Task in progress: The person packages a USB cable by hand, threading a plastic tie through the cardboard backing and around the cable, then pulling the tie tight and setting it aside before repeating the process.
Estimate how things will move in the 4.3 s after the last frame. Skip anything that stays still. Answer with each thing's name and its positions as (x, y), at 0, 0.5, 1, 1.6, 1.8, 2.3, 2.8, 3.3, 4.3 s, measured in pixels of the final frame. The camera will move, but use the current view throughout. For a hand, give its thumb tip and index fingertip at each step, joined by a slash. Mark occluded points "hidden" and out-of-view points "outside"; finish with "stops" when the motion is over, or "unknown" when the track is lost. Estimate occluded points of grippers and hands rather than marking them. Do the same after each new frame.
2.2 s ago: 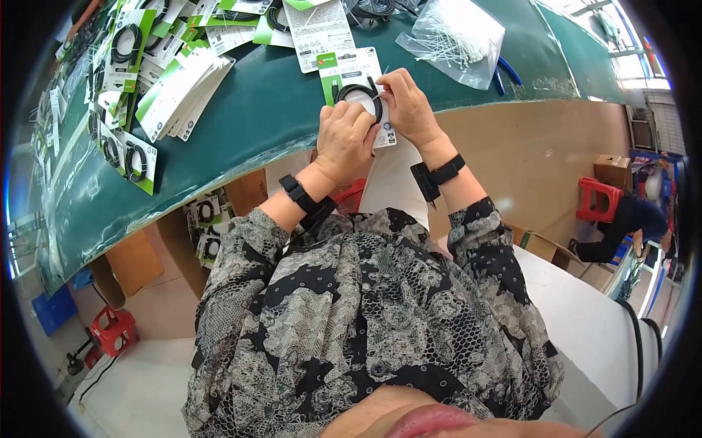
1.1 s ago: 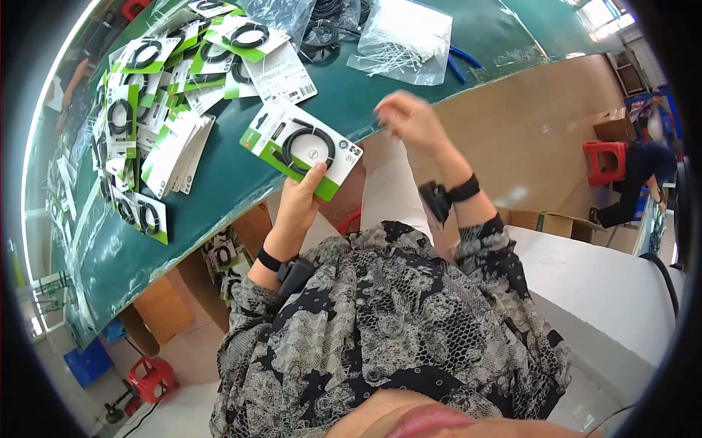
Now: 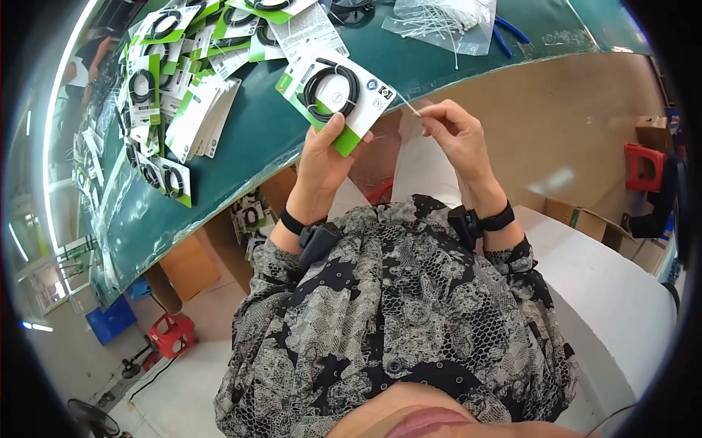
green and white card with coiled black USB cable: (333, 96) (333, 96) (330, 93) (327, 93) (326, 93) (366, 97) (347, 78) (342, 81) (451, 186)
white plastic zip tie: (408, 105) (370, 124) (362, 120) (361, 119) (359, 120) (338, 128) (384, 153) (397, 144) hidden
left hand: (337, 114)/(349, 100) (319, 107)/(323, 125) (319, 108)/(319, 126) (308, 109)/(318, 125) (308, 110)/(316, 126) (345, 111)/(373, 117) (375, 118)/(381, 113) (362, 118)/(377, 103) (402, 145)/(393, 114)
right hand: (424, 121)/(420, 115) (410, 134)/(408, 127) (406, 130)/(402, 122) (403, 127)/(399, 120) (402, 129)/(399, 123) (393, 126)/(389, 116) (441, 111)/(439, 95) (398, 139)/(396, 132) (407, 151)/(404, 124)

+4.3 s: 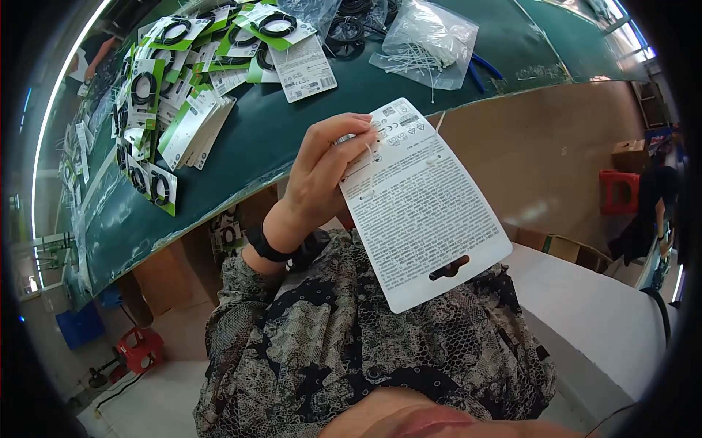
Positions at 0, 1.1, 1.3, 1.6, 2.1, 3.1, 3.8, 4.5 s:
green and white card with coiled black USB cable: (420, 200) (414, 203) (414, 208) (416, 207) (405, 195) (332, 80) (337, 89) (396, 156)
left hand: (378, 162)/(373, 134) (384, 156)/(367, 123) (389, 159)/(371, 132) (386, 162)/(376, 130) (370, 160)/(371, 127) (357, 121)/(356, 113) (354, 128)/(352, 120) (355, 149)/(341, 117)
right hand: (383, 172)/(381, 148) (400, 154)/(392, 151) (401, 154)/(395, 150) (411, 154)/(406, 147) (426, 149)/(424, 141) (392, 127)/(382, 115) (382, 130)/(371, 119) (368, 178)/(378, 131)

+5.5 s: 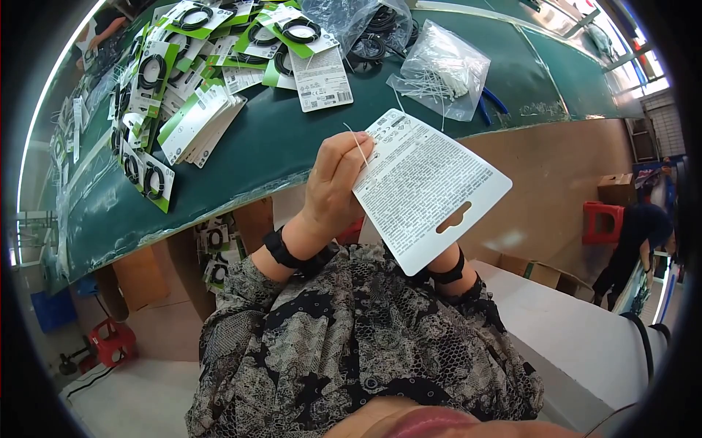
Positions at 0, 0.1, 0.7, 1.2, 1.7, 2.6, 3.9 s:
green and white card with coiled black USB cable: (422, 184) (425, 186) (358, 128) (333, 98) (336, 100) (413, 181) (328, 106)
left hand: (377, 171)/(372, 141) (378, 171)/(373, 142) (369, 162)/(365, 146) (365, 150)/(360, 145) (365, 155)/(358, 145) (369, 174)/(363, 149) (354, 146)/(363, 134)
right hand: (442, 199)/(410, 148) (437, 188)/(402, 146) (398, 161)/(397, 151) (393, 152)/(390, 144) unknown

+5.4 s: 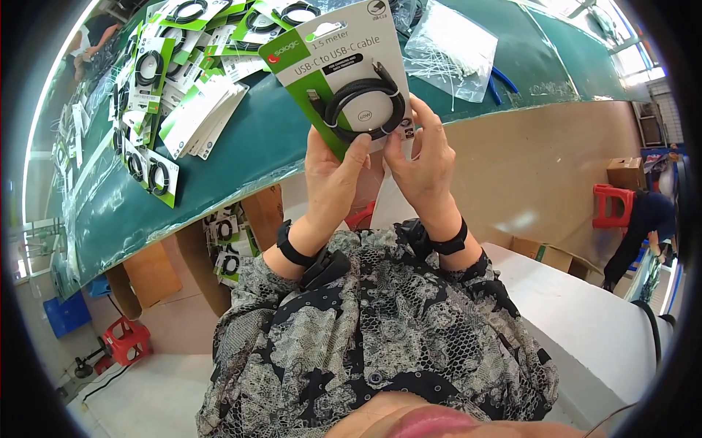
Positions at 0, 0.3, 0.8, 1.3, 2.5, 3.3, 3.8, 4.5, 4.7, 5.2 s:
green and white card with coiled black USB cable: (348, 85) (347, 79) (354, 93) (425, 192) (432, 214) (363, 93) (360, 96) (379, 104) stops
white plastic zip tie: (384, 131) (382, 125) (385, 142) hidden hidden (404, 168) (385, 153) (377, 154) stops
left hand: (364, 138)/(346, 113) (363, 131)/(347, 110) (366, 143)/(351, 121) (375, 165)/(368, 148) (388, 189)/(394, 188) (369, 146)/(361, 127) (365, 146)/(352, 127) (368, 149)/(356, 134) stops
right hand: (396, 133)/(414, 96) (394, 137)/(415, 88) (393, 140)/(417, 99) (396, 148)/(402, 115) (464, 179)/(433, 167) (398, 170)/(394, 158) (401, 143)/(402, 132) (397, 155)/(388, 145) stops

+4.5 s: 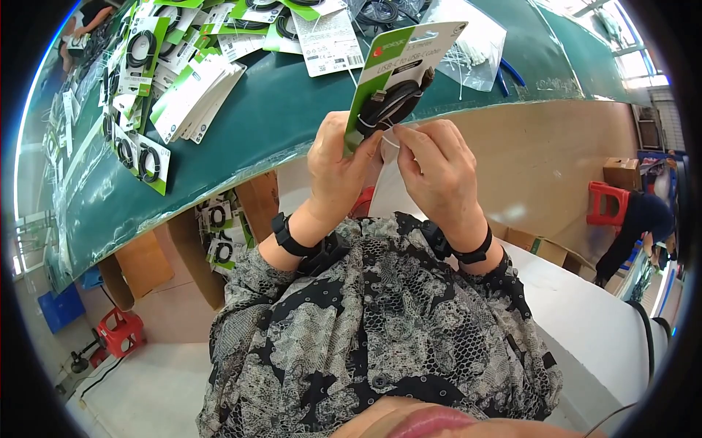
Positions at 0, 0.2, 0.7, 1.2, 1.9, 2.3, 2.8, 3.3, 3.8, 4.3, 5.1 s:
green and white card with coiled black USB cable: (393, 88) (395, 88) (395, 90) (432, 126) (454, 176) (461, 187) (370, 85) (362, 81) (350, 72) (340, 73) (341, 73)
white plastic zip tie: (389, 140) (390, 142) (390, 143) hidden hidden hidden (375, 148) stops
left hand: (378, 135)/(366, 118) (378, 134)/(368, 119) (379, 135)/(369, 120) (374, 150)/(377, 132) (381, 170)/(388, 152) (389, 175)/(389, 165) (361, 145)/(347, 119) (358, 138)/(351, 116) (361, 129)/(354, 104) (350, 137)/(335, 106) unknown
right hand: (410, 142)/(402, 131) (408, 145)/(401, 134) (409, 143)/(401, 135) (399, 156)/(393, 136) (428, 158)/(448, 190) (411, 161)/(422, 143) (393, 132)/(395, 124) (378, 125)/(379, 115) (390, 107)/(397, 108) (379, 154)/(388, 155) (371, 173)/(384, 166)

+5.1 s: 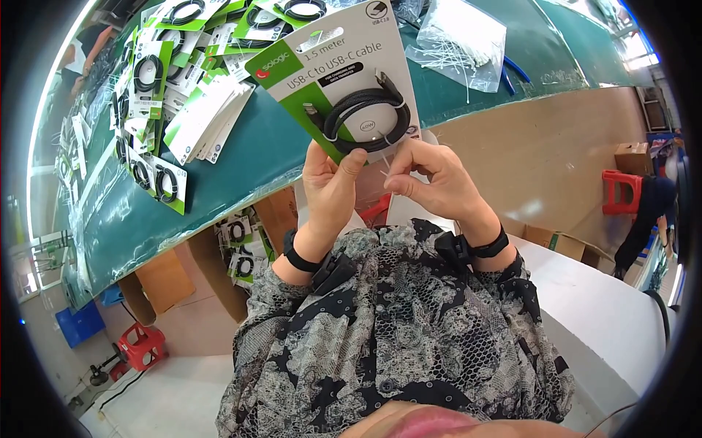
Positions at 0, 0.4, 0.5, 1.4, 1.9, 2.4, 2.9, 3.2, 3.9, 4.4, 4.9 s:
green and white card with coiled black USB cable: (348, 90) (348, 90) (345, 89) (338, 86) (351, 96) (374, 111) (398, 131) (433, 172) (441, 184) (429, 156) (352, 108)
white plastic zip tie: (386, 162) (390, 154) (388, 157) (376, 159) (372, 157) (372, 164) (376, 173) (375, 180) (371, 197) (368, 208) (378, 175)
right hand: (385, 187)/(397, 178) (391, 160)/(396, 155) (391, 157)/(395, 153) (382, 170)/(385, 165) (384, 154)/(384, 148) (382, 158)/(385, 152) (386, 158)/(385, 149) (395, 169)/(392, 153) (394, 192)/(406, 162) (385, 175)/(383, 152) (400, 150)/(388, 124)

